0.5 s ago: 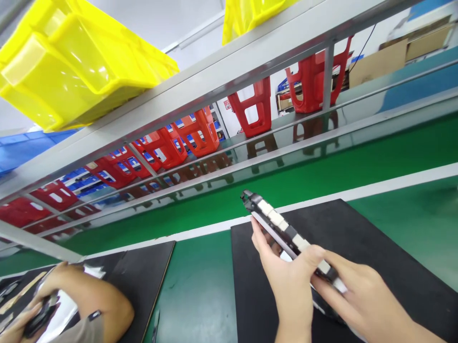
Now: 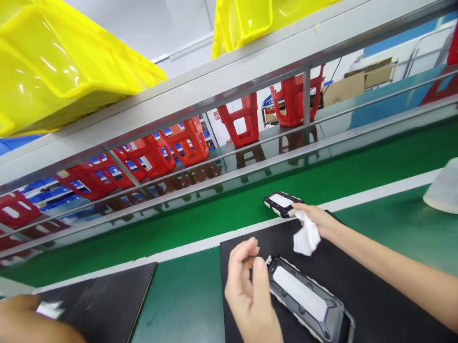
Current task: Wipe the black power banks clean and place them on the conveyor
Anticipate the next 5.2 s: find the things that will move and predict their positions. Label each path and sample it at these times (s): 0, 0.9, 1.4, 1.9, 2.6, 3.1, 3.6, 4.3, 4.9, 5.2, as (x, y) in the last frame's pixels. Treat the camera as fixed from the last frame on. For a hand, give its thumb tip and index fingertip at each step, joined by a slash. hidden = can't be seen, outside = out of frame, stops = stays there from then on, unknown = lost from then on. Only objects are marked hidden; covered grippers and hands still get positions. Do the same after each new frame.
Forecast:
black solar power bank: (283, 204) (298, 194) stops
black solar power bank: (308, 298) (290, 295) (295, 300) hidden (341, 333) (344, 334) hidden hidden hidden hidden
white wiping cloth: (306, 234) (336, 301) outside (357, 315) outside outside outside (337, 333) (334, 332) (338, 336)
left hand: (255, 252)/(253, 242) (231, 267)/(235, 257) (266, 250)/(241, 240) (292, 283)/(283, 267) (324, 336)/(316, 300) outside/(317, 312) outside/(323, 318) (281, 293)/(299, 303) (285, 296)/(299, 310) (290, 305)/(295, 305)
right hand: (288, 202)/(286, 206) (312, 329)/(302, 273) (310, 307)/(304, 258) (332, 282)/(314, 251) (361, 332)/outside outside (327, 312)/(317, 312) (296, 292)/(313, 306) (297, 291)/(313, 302) (301, 298)/(319, 304)

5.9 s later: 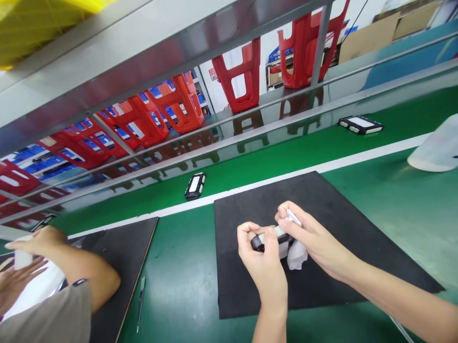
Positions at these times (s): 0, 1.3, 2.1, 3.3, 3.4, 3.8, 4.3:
black solar power bank: (273, 240) (260, 247) (212, 236) (241, 234) (245, 233) (275, 261) (274, 253)
black solar power bank: (195, 186) (195, 186) (223, 179) (283, 236) stops
white wiping cloth: (296, 247) (268, 249) (229, 177) (297, 255) (290, 272) (320, 227) (244, 202)
left hand: (267, 229)/(262, 232) (257, 252)/(265, 238) (82, 201)/(99, 195) unknown
right hand: (276, 218)/(285, 223) (260, 238)/(249, 234) (213, 181)/(218, 177) (281, 251)/(269, 232) (274, 249)/(262, 227) (282, 216)/(277, 223) (249, 201)/(237, 200)

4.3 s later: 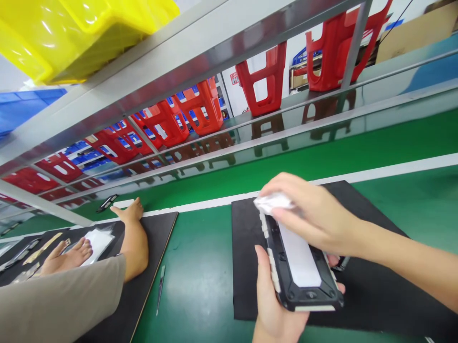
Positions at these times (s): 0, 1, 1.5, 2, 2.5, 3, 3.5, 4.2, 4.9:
black solar power bank: (301, 257) (264, 238) (255, 232) (257, 231) (250, 233) (248, 234) (257, 246) (250, 237) (256, 227)
white wiping cloth: (274, 202) (275, 214) (305, 280) (333, 302) (276, 276) (270, 288) (326, 255) (322, 288) (319, 316)
left hand: (258, 241)/(306, 232) (235, 238)/(263, 219) (227, 237)/(266, 214) (225, 238)/(263, 212) (222, 245)/(264, 217) (219, 243)/(262, 217) (226, 252)/(258, 230) (215, 253)/(246, 214) (222, 239)/(248, 202)
right hand: (279, 201)/(266, 199) (292, 236)/(266, 237) (320, 297)/(289, 289) (327, 294)/(310, 287) (302, 306)/(276, 298) (292, 317)/(270, 315) (308, 215)/(297, 210) unknown

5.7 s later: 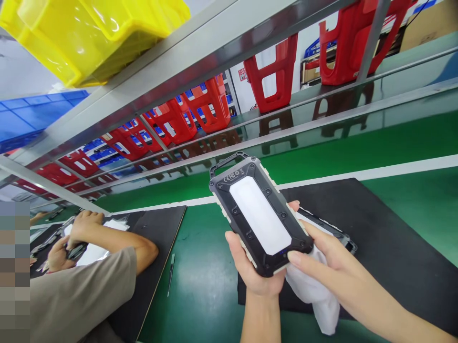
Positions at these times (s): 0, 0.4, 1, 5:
black solar power bank: (259, 215) (261, 211) (252, 210) (248, 217)
white wiping cloth: (315, 291) (316, 285) (340, 259) (283, 268)
left hand: (225, 226)/(254, 192) (226, 221)/(255, 188) (216, 221)/(255, 187) (217, 229)/(251, 195)
right hand: (287, 247)/(268, 217) (285, 243)/(270, 218) (323, 260)/(308, 247) (311, 301)/(284, 305)

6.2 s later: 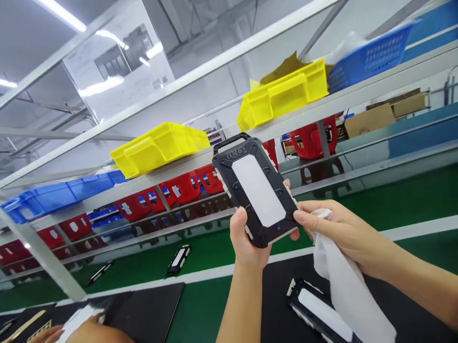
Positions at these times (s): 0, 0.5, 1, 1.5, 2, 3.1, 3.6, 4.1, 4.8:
black solar power bank: (257, 191) (242, 40) outside (245, 91) (291, 302) (365, 271) (363, 265) stops
white wiping cloth: (347, 284) (331, 159) (299, 70) (345, 184) outside outside (429, 313) (386, 286) (380, 279)
left hand: (243, 201)/(273, 183) (233, 72)/(240, 75) outside (245, 114)/(213, 100) (260, 284)/(282, 257) (372, 253)/(346, 244) (415, 297)/(408, 296) (373, 268)/(365, 267) (367, 258)/(373, 262)
right hand: (290, 213)/(297, 237) (280, 86)/(287, 118) outside/(258, 4) (292, 122)/(304, 137) (358, 312)/(350, 319) (445, 280)/(451, 305) (441, 282)/(409, 260) outside outside

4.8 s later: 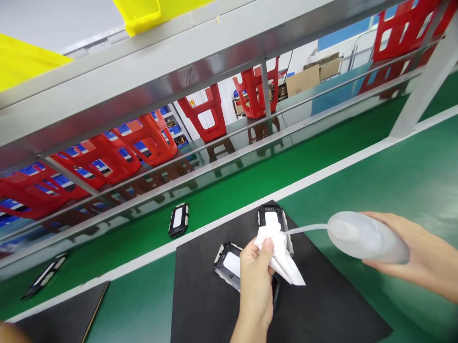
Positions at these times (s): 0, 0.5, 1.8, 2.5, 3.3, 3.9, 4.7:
black solar power bank: (273, 221) (273, 221) (273, 221) (273, 221) (273, 221) (270, 231) (260, 244)
black solar power bank: (179, 219) (179, 219) (179, 219) (214, 197) (193, 292) (191, 307) (191, 307)
white wiping cloth: (279, 252) (280, 259) (301, 267) (305, 257) (309, 246) (287, 239) (288, 257)
translucent squeeze bottle: (366, 238) (368, 239) (368, 215) stops
left hand: (271, 234)/(277, 231) (270, 240)/(277, 236) (289, 250)/(291, 245) (221, 196)/(214, 196) (203, 299)/(170, 294) (264, 221)/(258, 217) (241, 226)/(265, 225)

